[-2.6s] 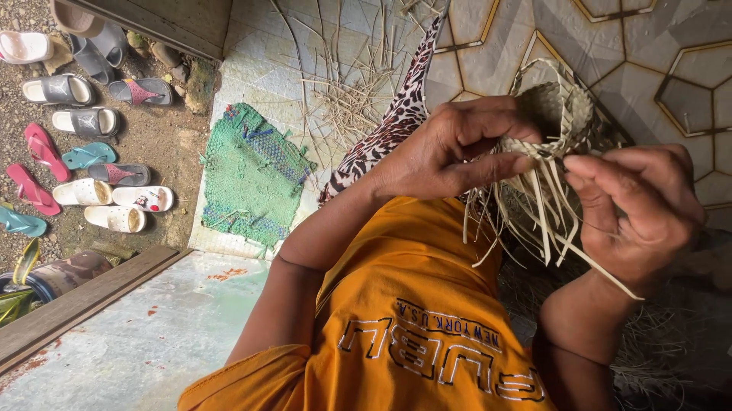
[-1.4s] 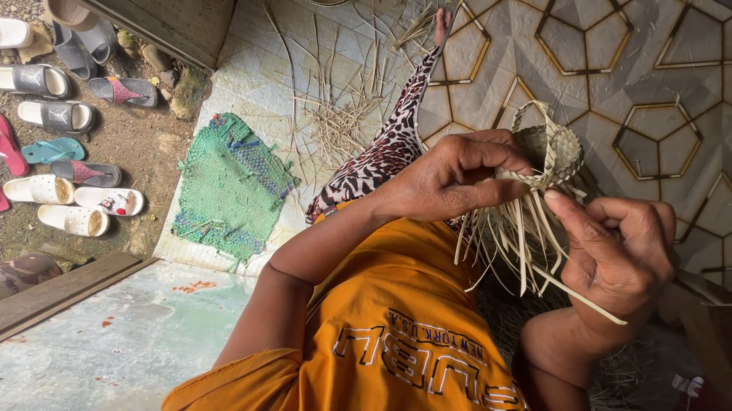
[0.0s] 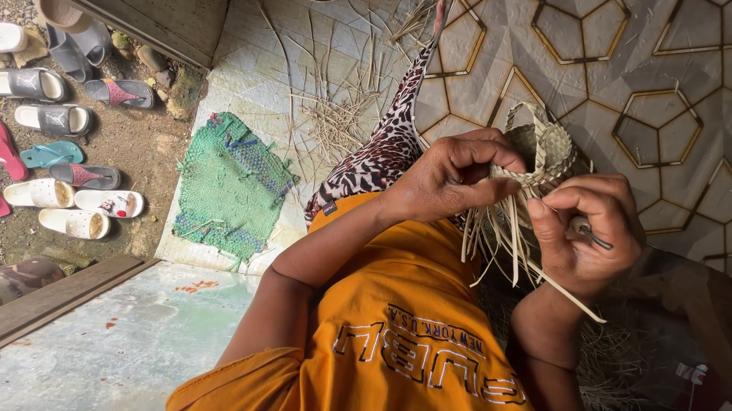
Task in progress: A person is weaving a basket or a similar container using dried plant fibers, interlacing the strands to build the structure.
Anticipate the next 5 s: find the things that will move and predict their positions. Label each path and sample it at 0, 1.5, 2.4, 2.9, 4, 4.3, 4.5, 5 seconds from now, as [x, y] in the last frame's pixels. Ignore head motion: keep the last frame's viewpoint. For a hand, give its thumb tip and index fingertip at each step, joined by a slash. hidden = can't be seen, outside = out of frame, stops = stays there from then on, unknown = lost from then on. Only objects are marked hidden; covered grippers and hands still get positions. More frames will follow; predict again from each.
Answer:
small woven fiber basket: [538, 162] [518, 174] [510, 172] [511, 171] [511, 140] [512, 143] [510, 143] [492, 148]
wooden-handled weaving awl: [588, 232] hidden [559, 208] [556, 200] [660, 253] [656, 252] [645, 252] [585, 233]
left hand: [505, 186]/[512, 177] [502, 207]/[511, 194] [501, 208]/[507, 197] [502, 206]/[510, 192] [495, 163]/[502, 158] [493, 166]/[502, 159] [493, 166]/[501, 159] [477, 166]/[486, 160]
right hand: [521, 188]/[537, 189] [527, 183]/[535, 181] [519, 183]/[520, 171] [518, 178]/[518, 166] [540, 188]/[536, 165] [536, 190]/[532, 167] [528, 182]/[529, 166] [504, 175]/[507, 162]

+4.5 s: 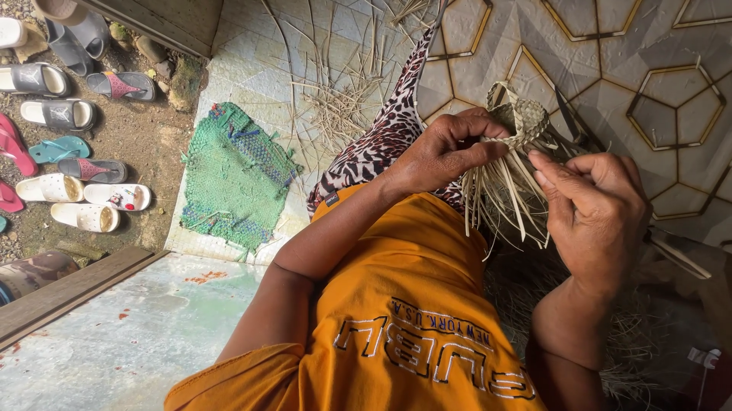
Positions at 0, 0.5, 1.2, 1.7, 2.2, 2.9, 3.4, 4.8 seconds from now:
small woven fiber basket: [519, 129] [500, 135] [482, 133] [482, 133] [478, 133] [480, 134] [481, 136] [497, 144]
wooden-handled weaving awl: [663, 244] [598, 223] [562, 203] [564, 196] [566, 191] [563, 192] [558, 200] hidden
left hand: [501, 154]/[510, 146] [484, 154]/[493, 147] [477, 130]/[493, 129] [471, 121]/[475, 116] [470, 119]/[469, 127] [466, 126]/[473, 131] [468, 124]/[471, 131] [496, 163]/[502, 154]
right hand: [538, 170]/[539, 153] [513, 163]/[516, 149] [494, 152]/[494, 144] [495, 148]/[495, 142] [488, 147]/[489, 143] [486, 149]/[488, 145] [488, 156]/[493, 156] [518, 163]/[529, 151]

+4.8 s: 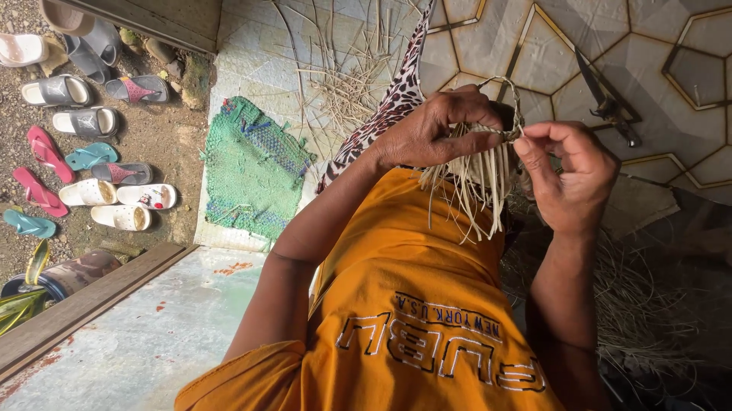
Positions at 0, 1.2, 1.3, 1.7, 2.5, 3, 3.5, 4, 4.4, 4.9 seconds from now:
small woven fiber basket: [494, 128] [483, 117] [486, 118] [491, 115] [483, 79] stops
wooden-handled weaving awl: hidden [487, 190] [495, 184] [497, 182] [563, 161] [569, 158] [573, 157] [581, 145] [588, 135] [591, 130]
left hand: [493, 149]/[499, 139] [485, 138]/[483, 110] [486, 137]/[488, 108] [490, 136]/[492, 104] [470, 80]/[477, 72] [467, 68]/[471, 71] [463, 80]/[471, 74] [461, 73]/[466, 82] [467, 77]/[469, 85] [451, 71]/[453, 78]
right hand: [521, 145]/[531, 132] [506, 134]/[512, 126] [498, 128]/[510, 122] [500, 133]/[518, 120] [503, 122]/[500, 104] [502, 117]/[496, 101] [499, 114]/[498, 105] [508, 109]/[497, 101] [509, 105]/[496, 102] [510, 103]/[496, 99]

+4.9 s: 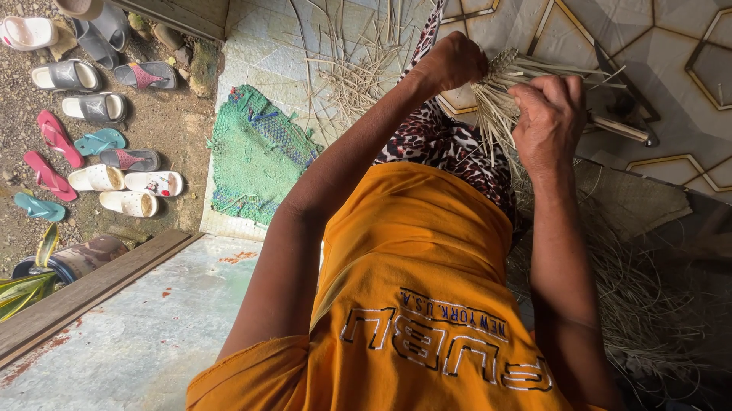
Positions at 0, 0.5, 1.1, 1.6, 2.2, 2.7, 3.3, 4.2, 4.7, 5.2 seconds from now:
wooden-handled weaving awl: [609, 126] [609, 120] [614, 116] [615, 115] [611, 118] [611, 118] [608, 128] [612, 130] [611, 133] [619, 137]
left hand: [464, 61]/[466, 68] [466, 64]/[467, 68] [474, 76]/[477, 76] [478, 75]/[478, 78] [477, 76]/[474, 82] [476, 80]/[473, 82] [476, 81]/[486, 81] [482, 77]/[495, 72] [486, 101]/[487, 88] [486, 103]/[482, 100]
right hand: [525, 95]/[511, 90] [526, 95]/[511, 90] [529, 93]/[512, 89] [531, 92]/[514, 86] [529, 93]/[511, 88] [531, 93]/[513, 92] [538, 97]/[515, 86] [540, 94]/[516, 86] [535, 99]/[518, 90] [554, 110]/[513, 88]

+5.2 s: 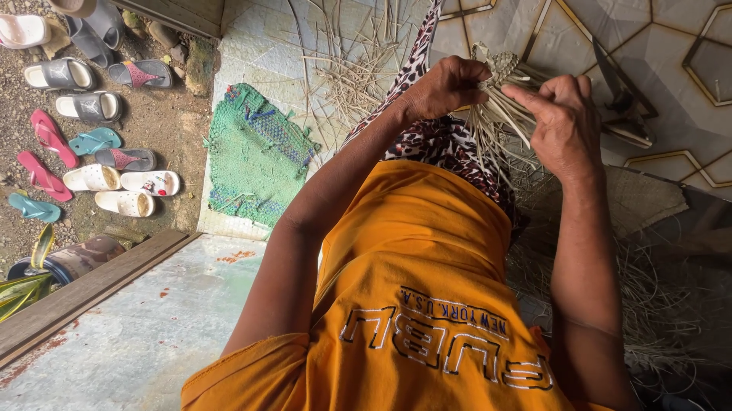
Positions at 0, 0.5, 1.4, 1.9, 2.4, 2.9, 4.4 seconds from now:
small woven fiber basket: [500, 74] [482, 65] [498, 62] [501, 58] [509, 106] [515, 125] [509, 76]
wooden-handled weaving awl: [618, 134] [628, 165] [533, 107] hidden hidden hidden [555, 123]
left hand: [484, 101]/[479, 98] [468, 93]/[456, 91] [486, 97]/[494, 85] [493, 94]/[492, 90] [497, 128]/[499, 122] [492, 137]/[491, 140] [486, 92]/[476, 109]
right hand: [552, 107]/[511, 85] [559, 116]/[543, 91] [516, 100]/[520, 100] [513, 95]/[510, 103] [508, 95]/[523, 81] [514, 108]/[526, 106] [520, 108]/[524, 110]

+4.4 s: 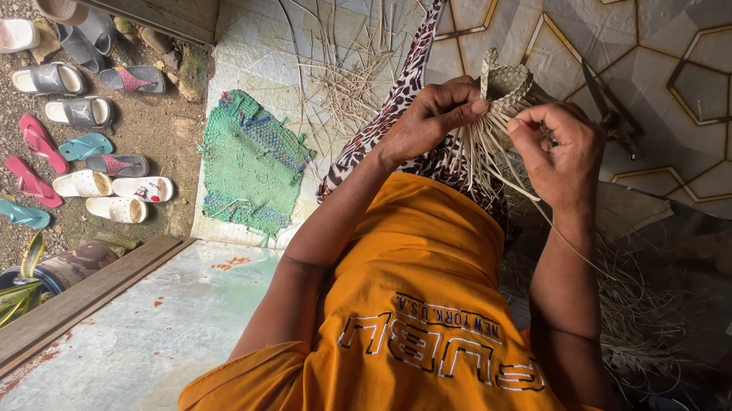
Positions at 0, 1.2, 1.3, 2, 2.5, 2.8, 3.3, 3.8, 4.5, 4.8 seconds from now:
small woven fiber basket: [506, 94] [498, 85] [498, 82] [488, 77] [490, 83] [492, 92] [488, 78] [488, 76] [489, 72] [501, 58]
wooden-handled weaving awl: [549, 139] [525, 143] [526, 143] [543, 111] [532, 104] [524, 102] [512, 108] [516, 103] [518, 97] [609, 186]
left hand: [483, 109]/[474, 124] [486, 115]/[482, 113] [486, 114]/[481, 112] [484, 107]/[468, 95] [473, 105]/[482, 84] [484, 108]/[484, 102] [483, 105]/[483, 104] [480, 100]/[483, 99] [485, 102]/[486, 97] [478, 90]/[484, 87]
right hand: [516, 124]/[519, 126] [501, 126]/[503, 129] [500, 126]/[500, 129] [514, 108]/[514, 111] [511, 110]/[510, 115] [509, 105]/[507, 110] [502, 111]/[509, 100] [494, 100]/[503, 96] [492, 94]/[512, 73] [529, 107]/[527, 85]

